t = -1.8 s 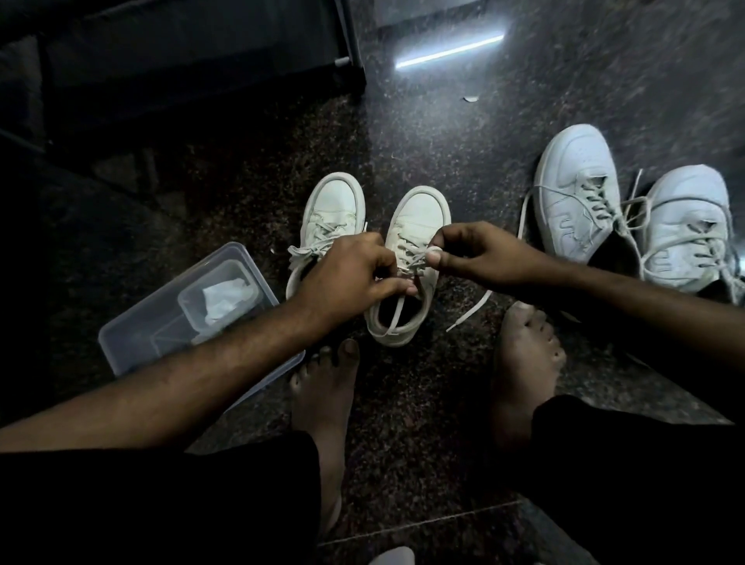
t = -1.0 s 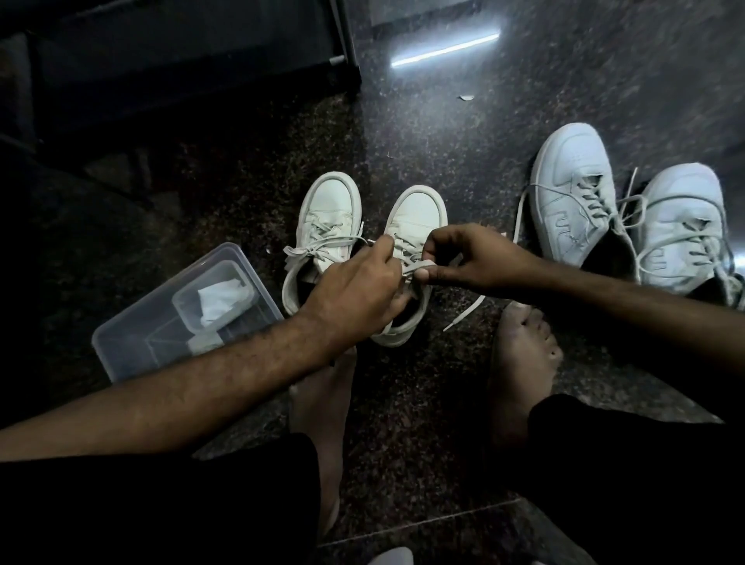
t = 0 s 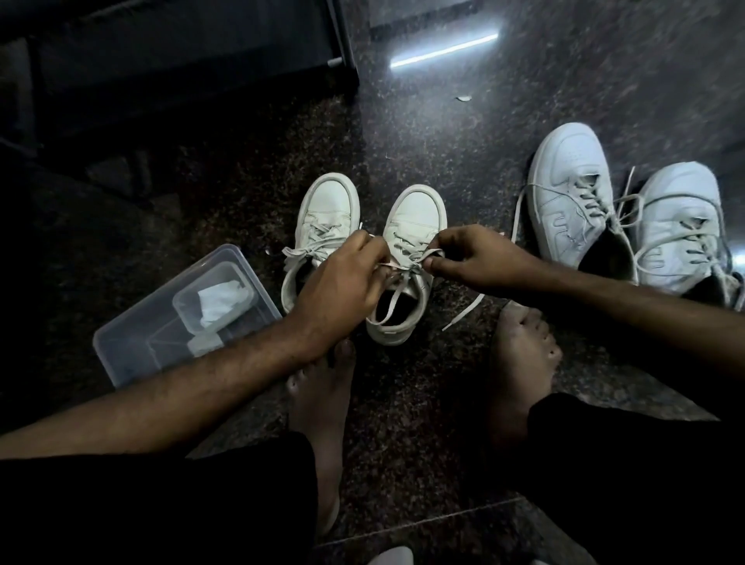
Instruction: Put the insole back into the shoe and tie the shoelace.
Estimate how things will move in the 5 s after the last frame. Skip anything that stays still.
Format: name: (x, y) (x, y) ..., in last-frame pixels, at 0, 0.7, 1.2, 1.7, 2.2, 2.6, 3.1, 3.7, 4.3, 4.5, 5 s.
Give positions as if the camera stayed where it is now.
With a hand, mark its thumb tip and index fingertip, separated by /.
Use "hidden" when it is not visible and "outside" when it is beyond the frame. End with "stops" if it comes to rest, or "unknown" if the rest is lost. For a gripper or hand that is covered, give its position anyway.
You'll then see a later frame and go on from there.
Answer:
cream lace-up sneaker: (409, 259) (410, 258) (417, 260) (421, 257) (396, 222) (398, 209) stops
white lace-up sneaker: (576, 206) (576, 206) (576, 206) (576, 206) (576, 206) (576, 206) (582, 216) (577, 200) (452, 219) (445, 203) (464, 217)
crumpled white tissue: hidden hidden hidden hidden hidden (513, 265) (513, 265) (513, 265) (513, 265) (513, 265) (546, 244)
left hand: (386, 266)/(383, 262) (400, 266)/(386, 271) (390, 274)/(378, 277) (424, 295)/(410, 259) (413, 280)/(405, 232) (479, 278)/(484, 223) (557, 266)/(550, 228) (553, 269)/(546, 220) (420, 244)/(422, 205) (418, 231)/(413, 203) (434, 243)/(435, 202)
right hand: (421, 263)/(426, 266) (425, 262)/(436, 267) (449, 251)/(457, 249) (447, 262)/(440, 237) (431, 264)/(427, 216) (513, 263)/(511, 240) (608, 235)/(602, 207) (636, 206)/(632, 196) (518, 222)/(506, 197) (548, 242)/(549, 235) (551, 243)/(575, 233)

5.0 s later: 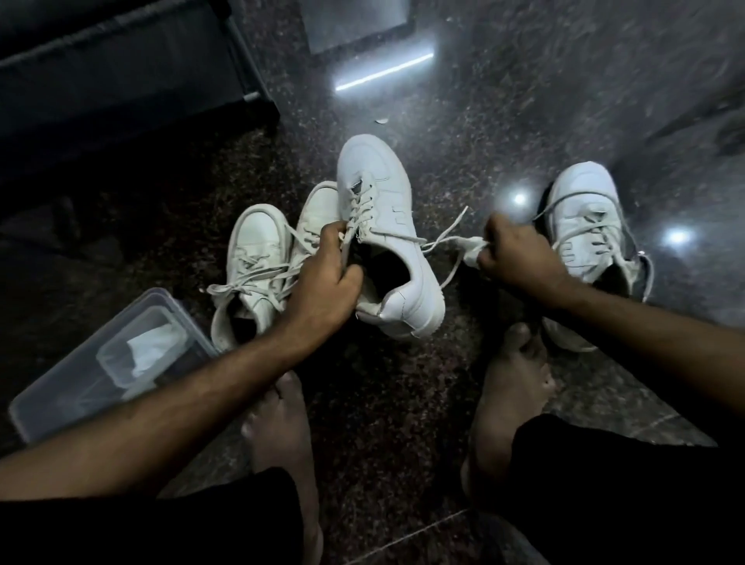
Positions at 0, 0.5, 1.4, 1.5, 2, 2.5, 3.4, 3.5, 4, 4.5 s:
white lace-up sneaker: (384, 235) (410, 278) (437, 246) (442, 233) (438, 255) (420, 268) (423, 291) stops
crumpled white tissue: (471, 250) hidden hidden hidden (524, 249) stops
left hand: (355, 265)/(354, 225) (384, 292)/(379, 268) (407, 192)/(383, 197) (384, 177)/(366, 161) (414, 241)/(400, 248) (411, 254)/(413, 267) (427, 260)/(436, 265) (421, 273)/(440, 280) (417, 250)/(426, 263) (438, 296)/(427, 276)
right hand: (475, 249)/(495, 238) (472, 263)/(488, 240) (470, 235)/(483, 230) (475, 220)/(489, 219) (462, 267)/(472, 262) (466, 271)/(465, 266) (440, 217)/(432, 211) (430, 216)/(419, 213) (412, 270)/(411, 240) (429, 261)/(428, 273)

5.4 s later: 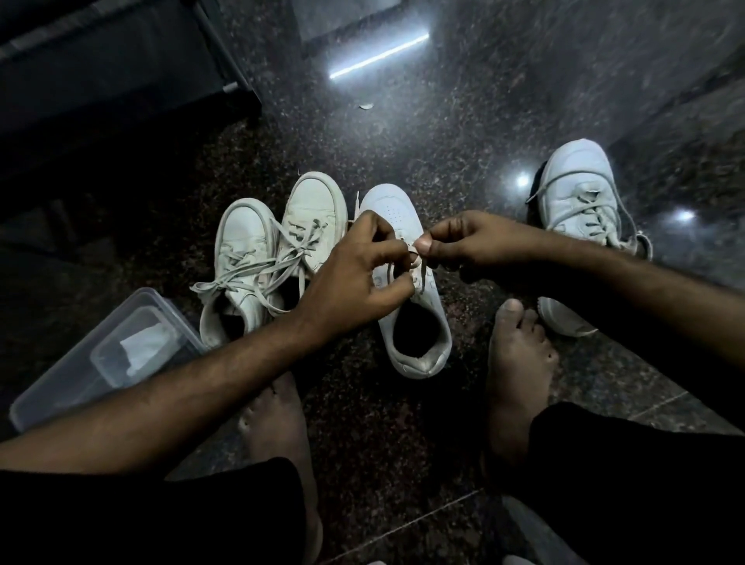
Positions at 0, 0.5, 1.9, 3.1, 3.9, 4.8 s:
left hand: (412, 274)/(408, 272) (408, 273)/(404, 267) (399, 254)/(400, 274) (420, 276)/(417, 285) (387, 259)/(402, 282) (390, 249)/(371, 273)
right hand: (413, 247)/(423, 267) (414, 258)/(417, 276) (415, 249)/(423, 266) (404, 240)/(409, 252) (402, 268)/(406, 267) (450, 262)/(446, 257)

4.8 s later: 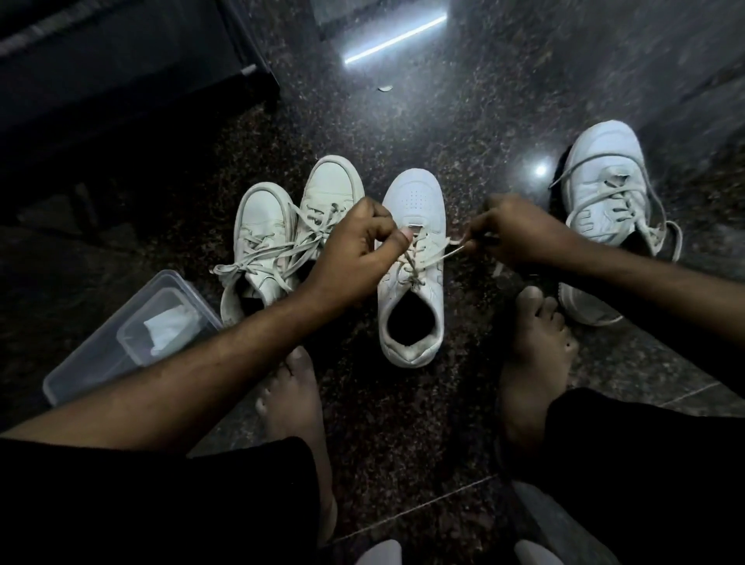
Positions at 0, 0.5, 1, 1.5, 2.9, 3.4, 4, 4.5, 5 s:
left hand: (410, 232)/(390, 256) (387, 280)/(364, 295) (401, 262)/(407, 256) (421, 265)/(424, 264) (406, 271)/(405, 267) (414, 272)/(404, 278) (363, 256)/(369, 263) (373, 231)/(376, 237) (404, 285)/(392, 274)
right hand: (469, 247)/(465, 243) (480, 163)/(473, 170) (444, 239)/(424, 241) (455, 251)/(440, 262) (428, 262)/(417, 259) (414, 276)/(412, 272) (434, 270)/(440, 256) (437, 274)/(443, 270) (436, 276)/(441, 273)

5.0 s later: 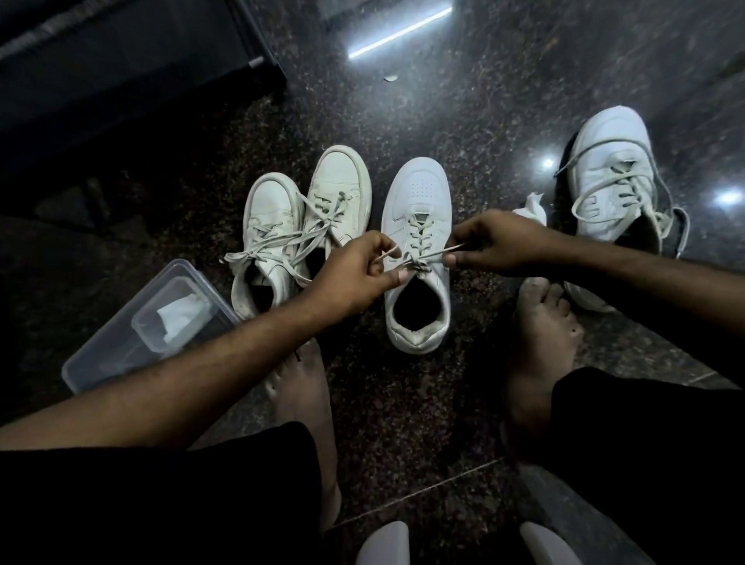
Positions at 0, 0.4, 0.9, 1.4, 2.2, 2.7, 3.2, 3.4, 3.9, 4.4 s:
white lace-up sneaker: (417, 255) (417, 255) (419, 255) (420, 254) (429, 212) (429, 212) (429, 212) (417, 204) (403, 206) (407, 192)
white lace-up sneaker: (615, 196) (615, 196) (615, 196) (615, 196) (625, 200) (616, 208) (614, 168) (541, 175) (490, 223) (473, 241)
left hand: (411, 270)/(399, 260) (392, 265)/(380, 277) (391, 265)/(375, 274) (418, 274)/(414, 242) (529, 261)/(530, 238) (523, 266)/(536, 235) (475, 302)/(462, 272) (452, 285)/(445, 258) (436, 239)/(426, 174) (459, 263)/(450, 223)
right hand: (442, 261)/(447, 260) (461, 273)/(473, 274) (468, 258)/(480, 256) (447, 284)/(450, 228) (584, 213)/(580, 190) (616, 255)/(612, 196) (616, 188)/(627, 142) (555, 197)/(555, 145) (505, 219)/(499, 202) (481, 253)/(474, 226)

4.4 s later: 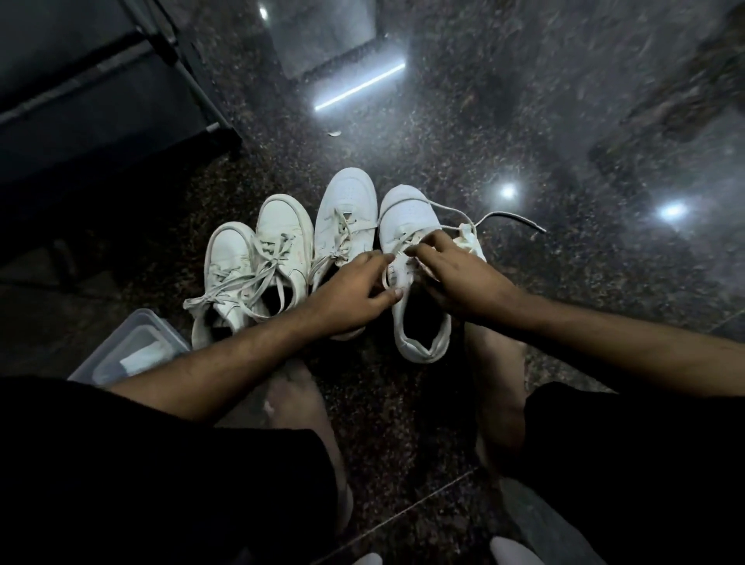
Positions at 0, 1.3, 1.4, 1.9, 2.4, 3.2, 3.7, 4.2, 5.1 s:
left hand: (400, 291)/(391, 256) (406, 267)/(395, 271) (407, 264)/(401, 275) (402, 232)/(409, 240) (397, 214)/(402, 220) (398, 242)/(413, 249) (434, 265)/(421, 251) (371, 151)/(398, 147) (397, 225)/(380, 213)
right hand: (419, 280)/(412, 257) (435, 257)/(458, 292) (437, 264)/(453, 293) (429, 269)/(433, 263) (437, 179)/(423, 175) (422, 250)/(423, 249) (420, 234)/(419, 249) (439, 249)/(439, 251) (424, 249)/(418, 253)

